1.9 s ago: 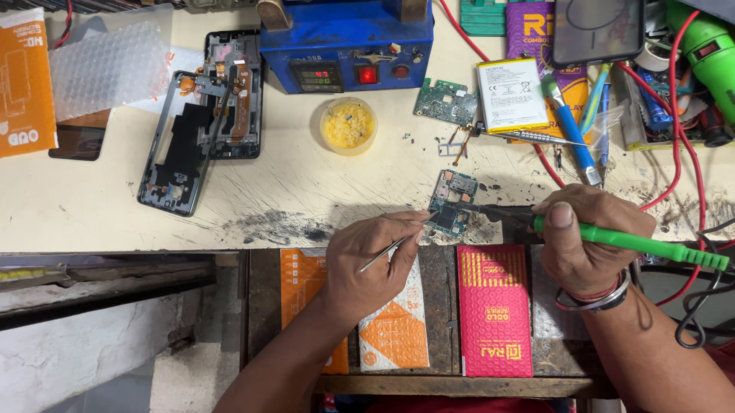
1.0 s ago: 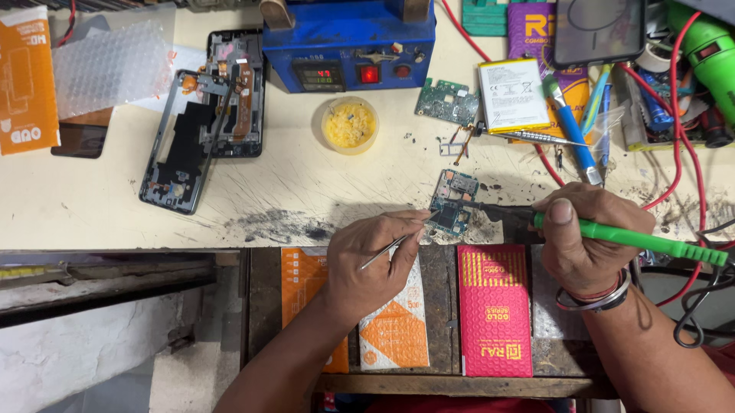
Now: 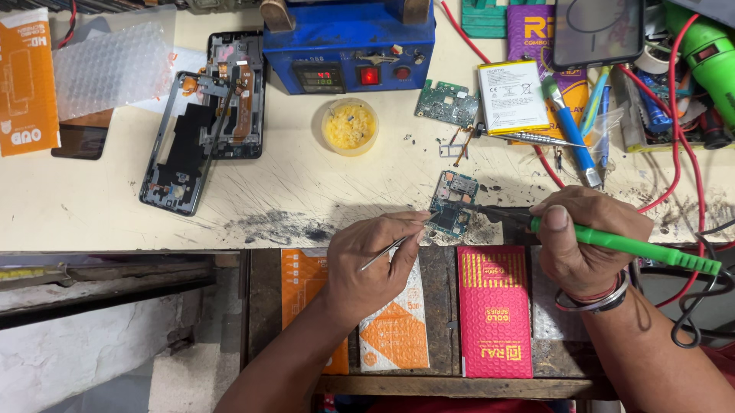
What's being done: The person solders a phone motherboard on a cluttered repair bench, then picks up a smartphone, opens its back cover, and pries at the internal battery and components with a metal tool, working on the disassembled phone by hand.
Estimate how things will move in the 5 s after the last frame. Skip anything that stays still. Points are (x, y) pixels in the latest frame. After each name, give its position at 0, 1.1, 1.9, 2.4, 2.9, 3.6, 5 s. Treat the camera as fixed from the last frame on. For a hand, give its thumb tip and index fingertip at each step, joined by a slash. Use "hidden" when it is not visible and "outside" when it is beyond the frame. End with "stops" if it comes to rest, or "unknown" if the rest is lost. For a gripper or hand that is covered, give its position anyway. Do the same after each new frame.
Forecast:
right hand: (555, 207)/(553, 215) (540, 206)/(544, 214) (546, 204)/(547, 212) (542, 208)/(546, 214) (543, 203)/(547, 212) (543, 207)/(547, 217) (549, 207)/(547, 218)

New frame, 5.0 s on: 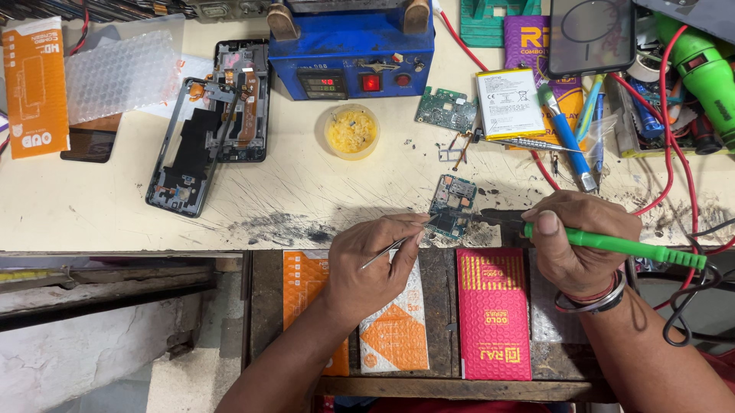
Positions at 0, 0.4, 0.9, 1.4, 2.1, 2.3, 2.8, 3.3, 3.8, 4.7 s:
green soldering iron: (591, 240) (591, 239) (583, 238) (563, 236) (633, 221) (715, 250) outside outside outside outside
metal tweezers: (399, 242) (397, 243) (396, 244) (383, 244) (369, 230) (370, 230) (368, 221) (362, 216) (358, 215) (355, 210)
left hand: (418, 235)/(412, 231) (418, 233)/(412, 229) (416, 233)/(409, 230) (399, 231)/(394, 226) (384, 217)/(377, 209) (386, 215)/(377, 208) (385, 208)/(377, 201) (380, 202)/(374, 195) (378, 203)/(372, 195) (372, 192)/(376, 180)
right hand: (546, 210)/(544, 221) (549, 208)/(549, 218) (546, 206)/(543, 215) (530, 207)/(521, 216) (633, 203)/(606, 203) (730, 230)/(691, 228) outside outside outside outside

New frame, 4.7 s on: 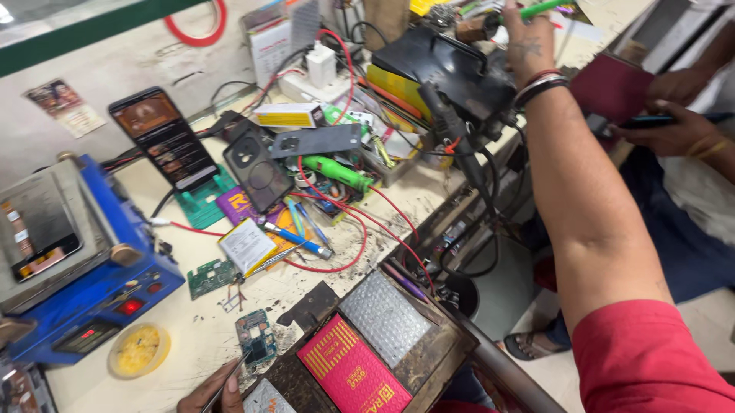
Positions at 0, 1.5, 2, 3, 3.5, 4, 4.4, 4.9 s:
metal tweezers: (222, 388) (181, 384) (164, 395) outside stops
phone motherboard: (256, 337) (256, 337) (214, 348) (192, 365) stops
blue smartphone body: (657, 119) hidden (690, 178) (393, 352) (249, 395) (258, 402) (269, 398) (278, 392)
blue phone back cover: hidden hidden (692, 178) (402, 348) (275, 386) (284, 395) (294, 390) (303, 382)
left hand: (237, 357)/(236, 344) (174, 410)/(178, 385) (241, 376)/(226, 342) (319, 394)/(368, 340) outside/(282, 346) outside/(275, 357) outside/(286, 353) outside/(297, 345)
right hand: outside (668, 180)/(650, 189) (680, 178)/(649, 190) (418, 311)/(433, 305) (323, 387)/(311, 334) outside/(312, 355) outside/(318, 354) outside/(328, 347)

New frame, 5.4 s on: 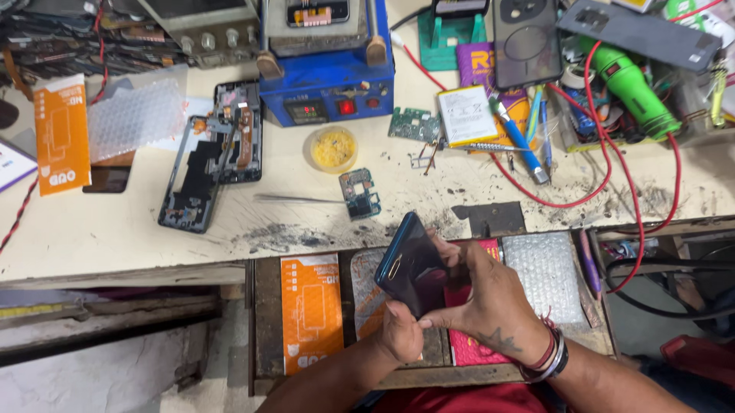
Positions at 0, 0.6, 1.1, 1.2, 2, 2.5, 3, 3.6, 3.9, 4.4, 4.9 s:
blue smartphone body: (411, 267) (404, 261) (403, 267) (403, 267) (402, 267) (370, 252) (388, 248) (395, 246) (425, 260) (459, 303) (458, 296)
blue phone back cover: (413, 268) (407, 262) (405, 268) (405, 268) (404, 268) (392, 268) (439, 242) (421, 259) (433, 264) (467, 304) (462, 290)
left hand: (389, 308)/(434, 240) (383, 306)/(430, 237) (383, 312)/(418, 235) (381, 312)/(415, 234) (377, 311)/(420, 240) (351, 299)/(393, 242) (366, 276)/(414, 256) (371, 277)/(432, 241) (408, 297)/(444, 227) (425, 335)/(400, 256) (416, 333)/(393, 256)
right hand: (423, 324)/(452, 263) (421, 318)/(447, 253) (418, 324)/(447, 259) (416, 324)/(445, 258) (415, 328)/(448, 264) (423, 305)/(435, 264) (478, 267)/(460, 244) (450, 286)/(455, 236) (445, 318)/(458, 243) (501, 344)/(483, 280) (492, 328)/(475, 276)

